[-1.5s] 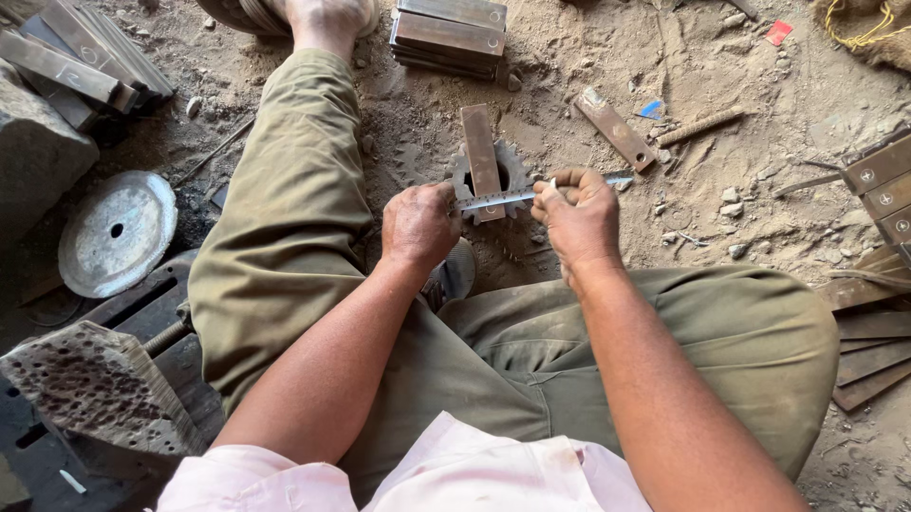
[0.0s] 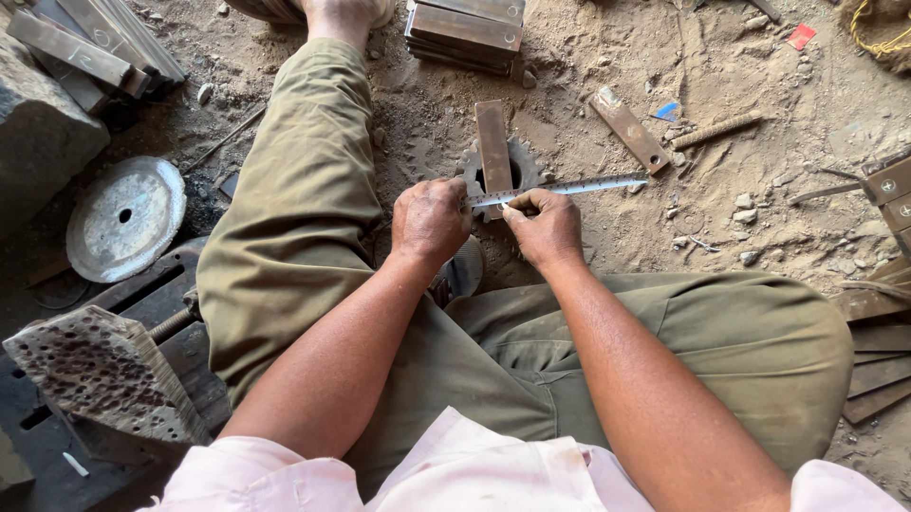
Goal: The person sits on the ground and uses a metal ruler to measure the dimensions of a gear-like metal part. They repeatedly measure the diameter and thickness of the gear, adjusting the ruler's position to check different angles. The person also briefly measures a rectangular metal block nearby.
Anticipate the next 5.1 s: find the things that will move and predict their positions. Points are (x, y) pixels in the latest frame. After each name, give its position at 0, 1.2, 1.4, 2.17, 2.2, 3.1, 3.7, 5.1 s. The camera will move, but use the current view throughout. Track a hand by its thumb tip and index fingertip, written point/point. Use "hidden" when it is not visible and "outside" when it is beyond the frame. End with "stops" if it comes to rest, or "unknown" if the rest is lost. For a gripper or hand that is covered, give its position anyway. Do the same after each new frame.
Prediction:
red tape measure with extended blade: (548, 191) (545, 190) (547, 191) (554, 186) (509, 197) (542, 95) (567, 169) (546, 176)
small white chalk piece: (505, 208) (503, 206) (503, 205) (509, 197) (518, 190) hidden hidden hidden
flat rectangular steel plate: (494, 156) (494, 156) (494, 156) (494, 156) (494, 156) (497, 184) stops
left hand: (462, 200)/(460, 202) (462, 201)/(459, 201) (461, 202)/(460, 201) (461, 201)/(459, 199) (462, 201)/(459, 198) (457, 168)/(446, 165) (487, 165)/(470, 156) (471, 157)/(473, 155)
right hand: (504, 212)/(508, 208) (503, 210)/(510, 208) (503, 211)/(509, 209) (515, 201)/(517, 199) (520, 194)/(522, 193) (534, 213)/(529, 187) (614, 238)/(639, 218) (579, 187)/(587, 168)

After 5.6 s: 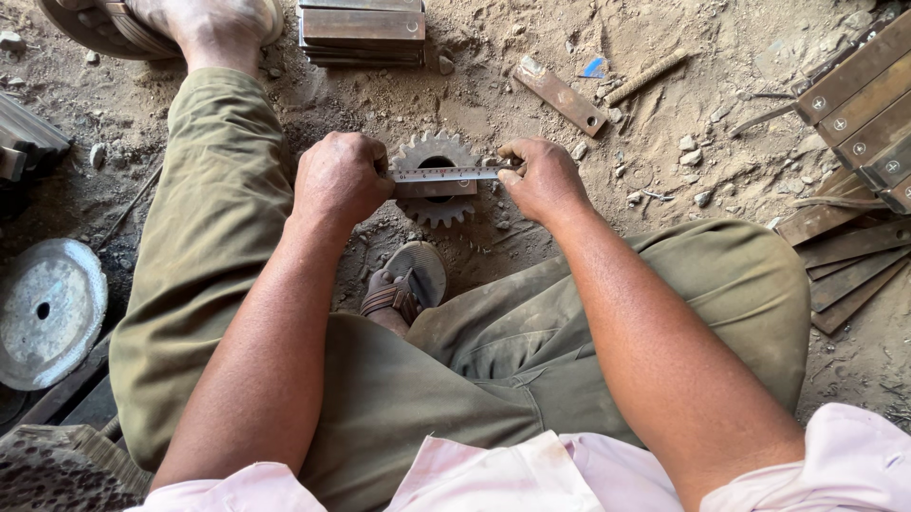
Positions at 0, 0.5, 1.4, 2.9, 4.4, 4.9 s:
red tape measure with extended blade: (467, 174) (464, 173) (459, 171) (452, 169) (456, 169) (429, 96)
left hand: (381, 180)/(380, 172) (380, 179)/(381, 171) (369, 177)/(372, 170) (366, 173)/(369, 167) (363, 174)/(368, 168) (319, 142)/(318, 145)
right hand: (502, 177)/(503, 156) (502, 170)/(502, 149) (472, 185)/(475, 179) (468, 181)/(470, 174) (466, 189)/(467, 186) (540, 113)/(537, 105)

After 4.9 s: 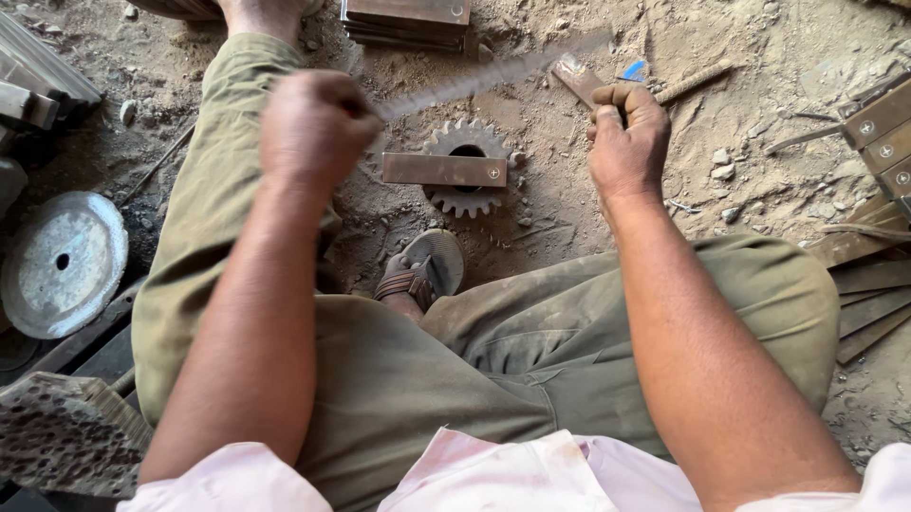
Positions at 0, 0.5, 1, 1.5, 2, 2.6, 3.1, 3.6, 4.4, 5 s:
red tape measure with extended blade: (484, 78) (317, 50) (340, 40) (339, 72) outside outside outside (511, 178) (496, 197) (492, 194)
flat rectangular steel plate: (444, 171) (441, 166) (719, 55) outside hidden hidden hidden hidden hidden hidden
flat rectangular steel plate: (407, 10) (407, 10) (407, 10) (407, 10) (407, 10) outside (453, 42) (437, 218) stops
left hand: (367, 112)/(366, 115) (318, 183)/(305, 169) (333, 176)/(327, 167) (324, 194)/(322, 187) (380, 152)/(370, 142) (366, 128)/(361, 125) (365, 134)/(361, 135) (411, 215)/(410, 210) (420, 221)/(420, 212) (419, 218)/(420, 212)
right hand: (592, 109)/(591, 101) (450, 195)/(458, 163) (688, 112)/(696, 106) outside (845, 73)/(892, 50) (450, 41)/outside (476, 126)/(501, 111) (554, 200)/(571, 198) (534, 192)/(526, 189) (506, 208)/(503, 179)

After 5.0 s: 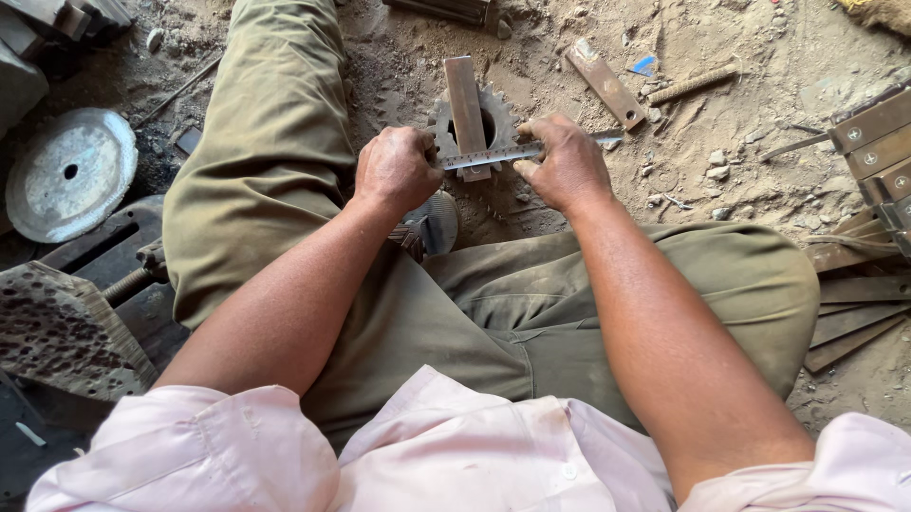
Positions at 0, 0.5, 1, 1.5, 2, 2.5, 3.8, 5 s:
red tape measure with extended blade: (505, 154) (500, 154) (499, 152) (499, 152) (501, 151) (503, 153) (531, 146) (522, 146)
right hand: (516, 171)/(518, 141) (517, 166)/(520, 144) (517, 164)/(520, 145) (517, 164)/(521, 144) (517, 166)/(521, 144) (516, 165)/(522, 145) (484, 171)/(488, 165) (477, 171)/(480, 170)

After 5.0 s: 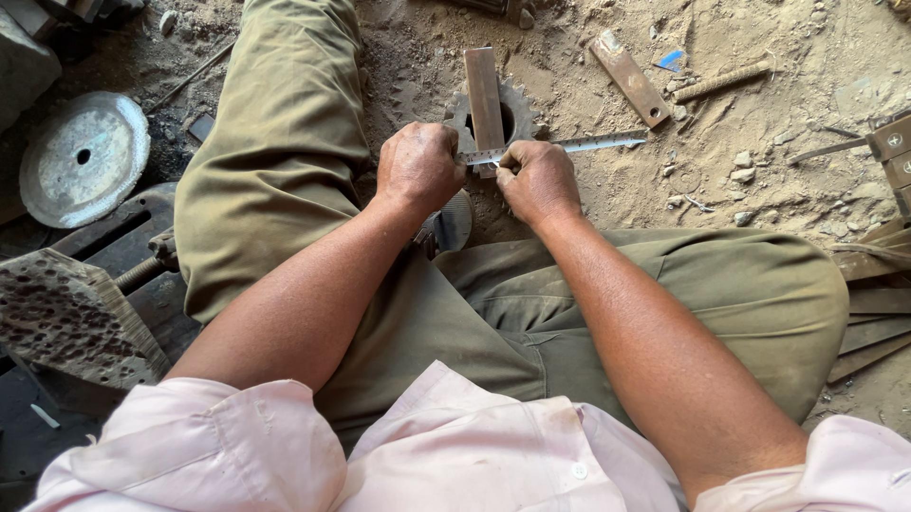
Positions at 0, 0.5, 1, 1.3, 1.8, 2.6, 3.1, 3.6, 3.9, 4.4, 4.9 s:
red tape measure with extended blade: (548, 145) (548, 144) (491, 33) (497, 31) (541, 115) stops
small white chalk piece: (497, 165) (497, 168) hidden hidden hidden hidden (595, 130) (549, 134) (526, 134) stops
flat rectangular steel plate: (485, 110) (485, 110) (490, 114) (474, 135) (478, 145) stops
left hand: (457, 158)/(449, 158) (457, 156)/(449, 156) (434, 100)/(421, 106) (436, 99)/(421, 102) (444, 123)/(447, 120) (456, 134)/(452, 127) (455, 138)/(451, 129) (456, 135)/(449, 127) (452, 131)/(447, 124) stops
right hand: (499, 169)/(502, 168) (500, 176)/(503, 177) (478, 174)/(512, 158) (500, 171)/(496, 137) (583, 162)/(609, 138) (608, 127)/(604, 123) (605, 132)/(596, 120) (554, 144)/(551, 126) (526, 141)/(530, 139) stops

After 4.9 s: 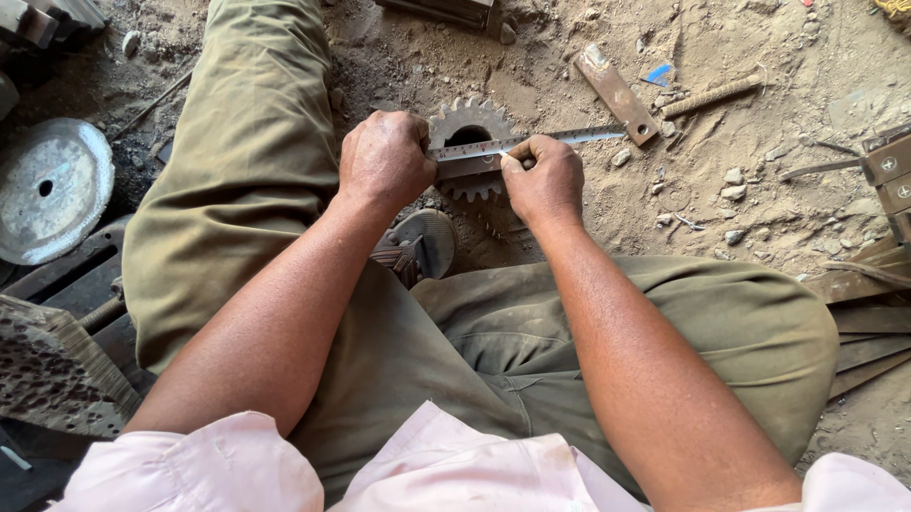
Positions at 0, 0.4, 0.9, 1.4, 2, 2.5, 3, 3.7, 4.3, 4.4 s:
red tape measure with extended blade: (518, 142) (513, 142) (513, 140) (515, 140) (516, 140) (404, 37) outside (484, 21) outside outside
flat rectangular steel plate: (457, 166) (457, 166) (457, 166) (457, 166) (457, 166) (441, 181) (459, 185) outside hidden hidden
left hand: (423, 155)/(422, 148) (425, 155)/(421, 147) (426, 154)/(421, 147) (422, 155)/(421, 148) (422, 153)/(421, 148) (373, 88)/(365, 97) (427, 98)/(414, 96) (423, 113)/(410, 111) (438, 94)/(431, 93) (438, 90)/(431, 89)
right hand: (506, 163)/(510, 165) (493, 162)/(499, 165) (494, 160)/(498, 164) (497, 161)/(500, 166) (497, 166)/(499, 170) (471, 190)/(480, 133) (496, 207)/(494, 192) outside (642, 67)/(662, 28) (540, 30)/outside

